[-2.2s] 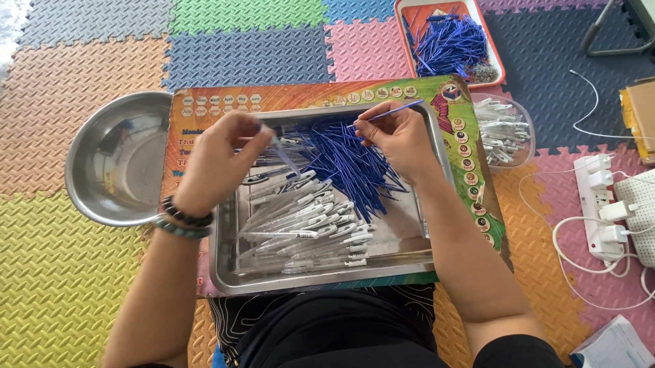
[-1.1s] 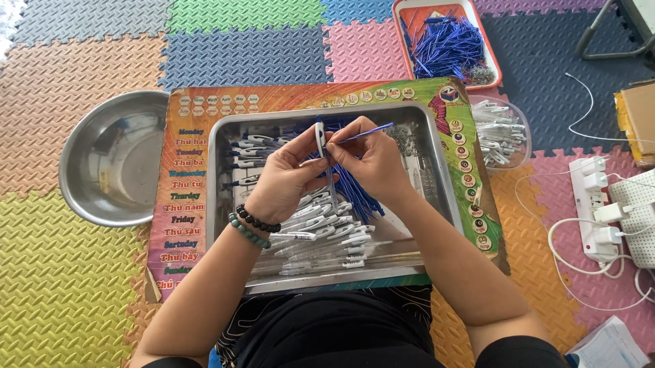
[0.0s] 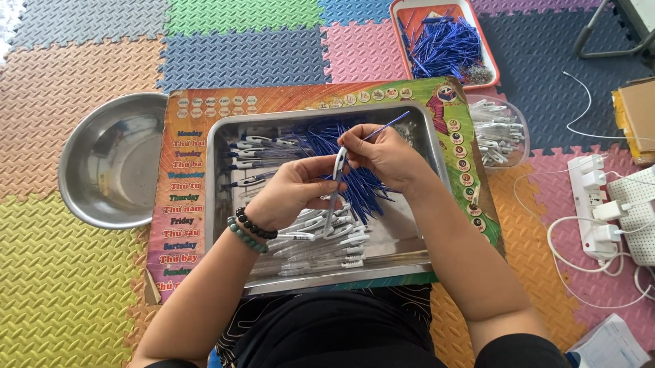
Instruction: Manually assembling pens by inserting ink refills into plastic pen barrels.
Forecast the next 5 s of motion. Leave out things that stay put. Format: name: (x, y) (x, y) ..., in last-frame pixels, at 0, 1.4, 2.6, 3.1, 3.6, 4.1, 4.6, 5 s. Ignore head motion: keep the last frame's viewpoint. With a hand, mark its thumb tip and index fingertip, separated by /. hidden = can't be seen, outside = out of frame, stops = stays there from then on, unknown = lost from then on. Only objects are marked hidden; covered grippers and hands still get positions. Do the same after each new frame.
clear pen barrel with white clip: (335, 190) (290, 163) (295, 175) hidden hidden hidden hidden hidden
clear pen barrel with white clip: hidden hidden hidden hidden (266, 160) (307, 176) (318, 174) (320, 172)
blue ink refill: (381, 130) (380, 133) (411, 111) (378, 124) (379, 131) (367, 122) (355, 132) (352, 137)
blue ink refill with plunger: hidden (339, 139) (387, 133) hidden hidden hidden hidden hidden
left hand: (335, 186)/(339, 157) (297, 149)/(319, 142) (276, 190)/(272, 187) (231, 177)/(236, 179) (249, 164)/(247, 152) (308, 156)/(308, 128) (321, 177)/(308, 129) (321, 176)/(305, 129)
right hand: (342, 134)/(343, 142) (357, 124)/(351, 123) (402, 97)/(394, 108) (362, 128)/(368, 145) (363, 140)/(361, 125) (335, 139)/(339, 135) (323, 153)/(327, 146) (321, 156)/(323, 149)

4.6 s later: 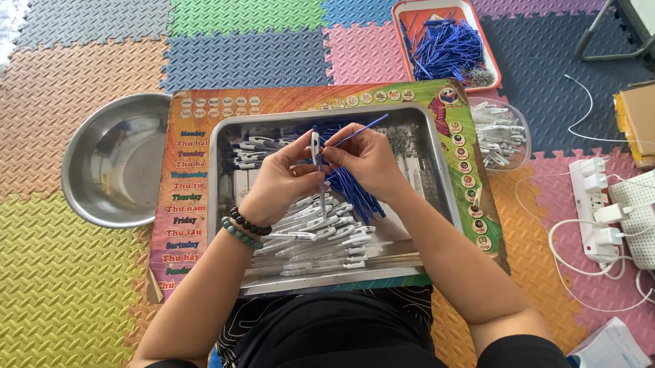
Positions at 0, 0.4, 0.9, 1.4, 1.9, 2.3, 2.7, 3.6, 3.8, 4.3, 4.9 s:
clear pen barrel with white clip: (319, 174) (321, 172) (320, 173) (331, 191) (325, 208) (316, 172) (294, 152) (299, 142) (283, 134) (264, 136) (295, 135)
blue ink refill: (356, 132) (353, 137) (345, 155) (370, 129) (399, 124) (356, 154) (351, 157) (357, 150) (357, 148) (391, 136) (357, 149)
blue ink refill with plunger: hidden hidden hidden hidden hidden hidden hidden hidden (307, 172) (351, 126) (326, 179)
left hand: (322, 177)/(310, 130) (323, 176)/(306, 129) (326, 175)/(304, 130) (336, 193)/(333, 157) (330, 205)/(335, 156) (310, 161)/(321, 158) (298, 155)/(314, 151) (323, 157)/(319, 145) (305, 147)/(301, 137) (287, 134)/(285, 127) (307, 148)/(309, 146)
right hand: (325, 153)/(328, 146) (322, 156)/(324, 149) (320, 157)/(321, 154) (334, 136)/(337, 146) (366, 119)/(359, 124) (334, 140)/(326, 161) (330, 149)/(321, 159) (334, 143)/(320, 158) (333, 145)/(321, 157) (378, 114)/(366, 119) (333, 150)/(321, 156)

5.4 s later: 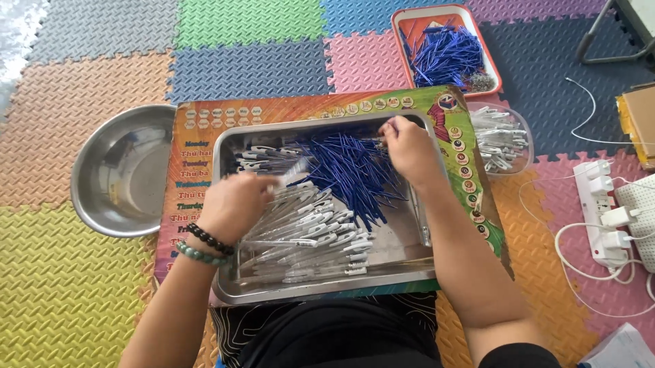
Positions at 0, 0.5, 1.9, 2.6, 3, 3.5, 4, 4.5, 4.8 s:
clear pen barrel with white clip: hidden hidden (275, 160) (321, 175) (323, 179) (322, 181) (320, 185) (325, 196) (328, 206)
blue ink refill: (392, 124) (364, 144) (381, 124) (361, 144) (353, 152) (352, 157) (340, 190) hidden hidden
left hand: (269, 196)/(277, 186) (276, 194)/(280, 183) (263, 169)/(258, 160) (308, 147)/(315, 136) (308, 152)/(316, 140) (307, 154)/(315, 141) (311, 157)/(317, 146) (321, 167)/(323, 147) (329, 176)/(323, 146)
right hand: (384, 127)/(383, 132) (359, 145)/(358, 151) (355, 139)/(355, 132) (329, 158)/(333, 151) (324, 167)/(327, 162) (324, 171)/(326, 166) (328, 176)/(321, 179) (342, 147)/(343, 158) (334, 154)/(339, 164)

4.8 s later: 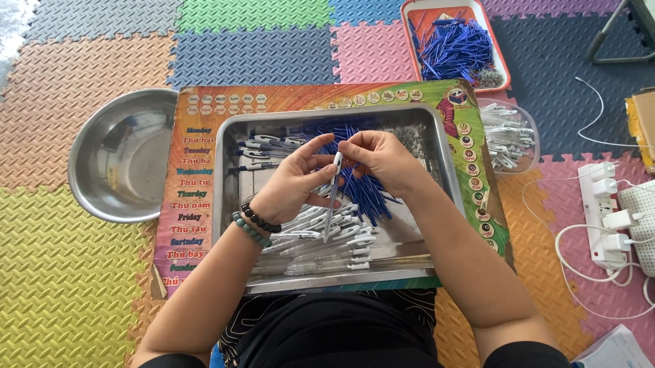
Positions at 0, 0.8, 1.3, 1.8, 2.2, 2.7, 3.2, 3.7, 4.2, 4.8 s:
clear pen barrel with white clip: (333, 195) (332, 195) (311, 155) (302, 159) hidden hidden hidden hidden hidden hidden
clear pen barrel with white clip: hidden hidden hidden hidden hidden hidden (272, 168) (318, 152) (328, 165) (329, 166)
blue ink refill: hidden hidden hidden (357, 134) (419, 102) (417, 96) (427, 96) (384, 116) (363, 136) (361, 140)
left hand: (335, 165)/(330, 134) (327, 157)/(335, 147) (316, 152)/(328, 144) (316, 148)/(329, 141) (278, 172)/(276, 168) (246, 165)/(252, 156) (246, 169)/(250, 171) (304, 123)/(307, 116) (313, 135)/(321, 123) (313, 137)/(321, 126)
right hand: (341, 143)/(346, 153) (354, 134)/(350, 129) (345, 145)/(337, 144) (355, 131)/(342, 130) (401, 106)/(400, 107) (396, 103)/(400, 113) (399, 102)/(398, 103) (359, 124)/(363, 119) (332, 154)/(338, 146) (334, 157)/(338, 152)

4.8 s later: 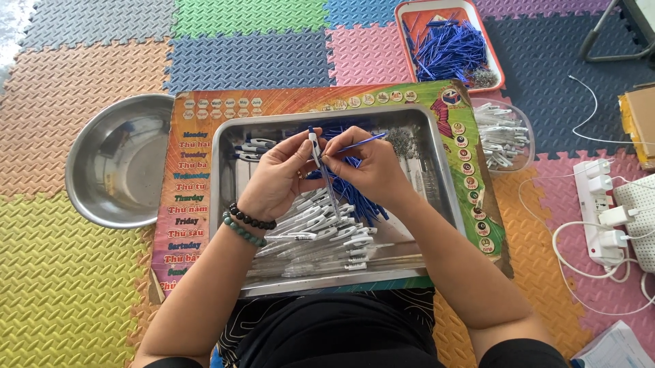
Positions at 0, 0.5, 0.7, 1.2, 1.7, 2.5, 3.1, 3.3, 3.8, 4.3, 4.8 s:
clear pen barrel with white clip: (323, 172) (324, 176) (321, 180) (324, 185) (311, 175) (307, 173) (308, 176) (309, 177) (320, 186) stops
blue ink refill: (354, 145) (346, 167) (347, 185) (356, 144) hidden hidden hidden hidden hidden hidden hidden
blue ink refill: hidden hidden hidden hidden hidden hidden hidden hidden (362, 127) (351, 149) (350, 147)
left hand: (306, 143)/(315, 132) (312, 148)/(319, 136) (310, 147)/(320, 140) (314, 154)/(322, 143) (298, 144)/(305, 135) (292, 144)/(301, 131) (295, 146)/(304, 133) (296, 146)/(305, 134) (308, 155)/(319, 145) stops
right hand: (327, 163)/(331, 158) (327, 167)/(327, 166) (329, 164)/(323, 171) (349, 180)/(347, 144) (346, 171)/(347, 169) (340, 200)/(345, 198) (340, 200)/(342, 197) (339, 204)/(343, 201) (341, 146)/(342, 131) (326, 166)/(328, 161) (325, 166)/(326, 161)

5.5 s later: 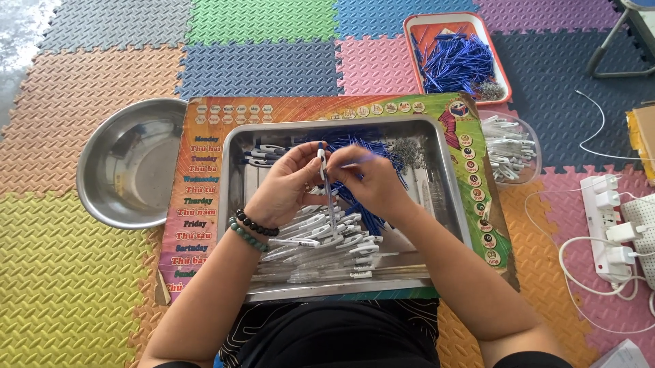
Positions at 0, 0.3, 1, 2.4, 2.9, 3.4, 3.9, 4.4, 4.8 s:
clear pen barrel with white clip: (327, 190) (327, 190) (333, 218) (298, 189) hidden hidden hidden hidden hidden
clear pen barrel with white clip: hidden hidden hidden hidden hidden (276, 166) (282, 148) (326, 173) (329, 174)
blue ink refill: hidden hidden hidden hidden hidden (412, 109) (426, 110) (371, 127) (359, 147)
left hand: (317, 158)/(323, 144) (315, 159)/(319, 143) (335, 182)/(333, 151) (270, 159)/(276, 145) (246, 189)/(241, 192) (244, 167)/(249, 162) (272, 127)/(270, 113) (328, 170)/(318, 133) (331, 172)/(322, 133)
right hand: (332, 171)/(328, 168) (349, 187)/(353, 154) (355, 142)/(350, 145) (352, 149)/(350, 153) (325, 173)/(330, 172) (410, 133)/(414, 130) (424, 109)/(427, 109) (341, 147)/(348, 141) (333, 162)/(339, 153)

